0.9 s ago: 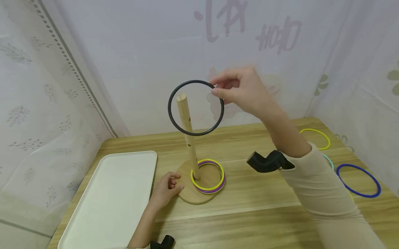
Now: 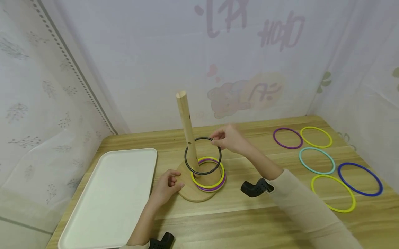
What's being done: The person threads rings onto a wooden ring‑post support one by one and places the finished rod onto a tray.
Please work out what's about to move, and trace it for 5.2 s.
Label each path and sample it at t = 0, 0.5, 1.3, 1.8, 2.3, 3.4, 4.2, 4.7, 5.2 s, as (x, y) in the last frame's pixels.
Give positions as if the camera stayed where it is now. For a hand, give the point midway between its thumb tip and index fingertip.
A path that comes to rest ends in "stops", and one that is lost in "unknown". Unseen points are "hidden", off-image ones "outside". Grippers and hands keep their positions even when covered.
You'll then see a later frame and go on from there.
black ring: (203, 156) (209, 171) stops
yellow ring: (334, 194) (334, 194) (334, 194) (334, 194) (334, 194) (334, 194) (336, 194) (321, 182) (303, 168)
right hand: (207, 142) (213, 158) (214, 159) (235, 151) (286, 154) (330, 180) (330, 179) (327, 168) (310, 153)

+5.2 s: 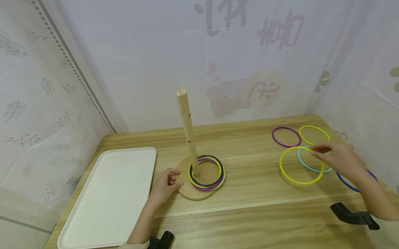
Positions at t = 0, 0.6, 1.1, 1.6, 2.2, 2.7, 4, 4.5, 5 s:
yellow ring: (302, 165) (260, 138) (226, 105) (192, 106) (203, 147) (207, 168) stops
right hand: (308, 152) (268, 123) (237, 81) (201, 82) (206, 132) (210, 154) (244, 149) (297, 146) (325, 148)

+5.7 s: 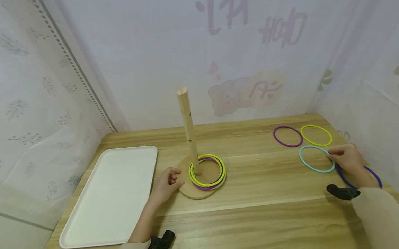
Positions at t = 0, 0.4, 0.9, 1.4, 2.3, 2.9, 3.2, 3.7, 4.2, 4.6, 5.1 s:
light turquoise ring: (317, 159) (318, 160) (314, 156) (298, 141) (238, 105) (197, 100) (194, 120) (204, 150) (208, 169) stops
right hand: (326, 154) (327, 154) (325, 146) (308, 128) (251, 82) (208, 75) (203, 98) (209, 134) (211, 155) (211, 157) (209, 158)

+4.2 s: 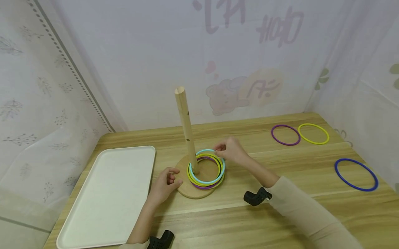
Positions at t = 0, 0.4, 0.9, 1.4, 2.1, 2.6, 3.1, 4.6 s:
right hand: (210, 152) (210, 155) (208, 156) (225, 144) (289, 135) (294, 138) (295, 140) unknown

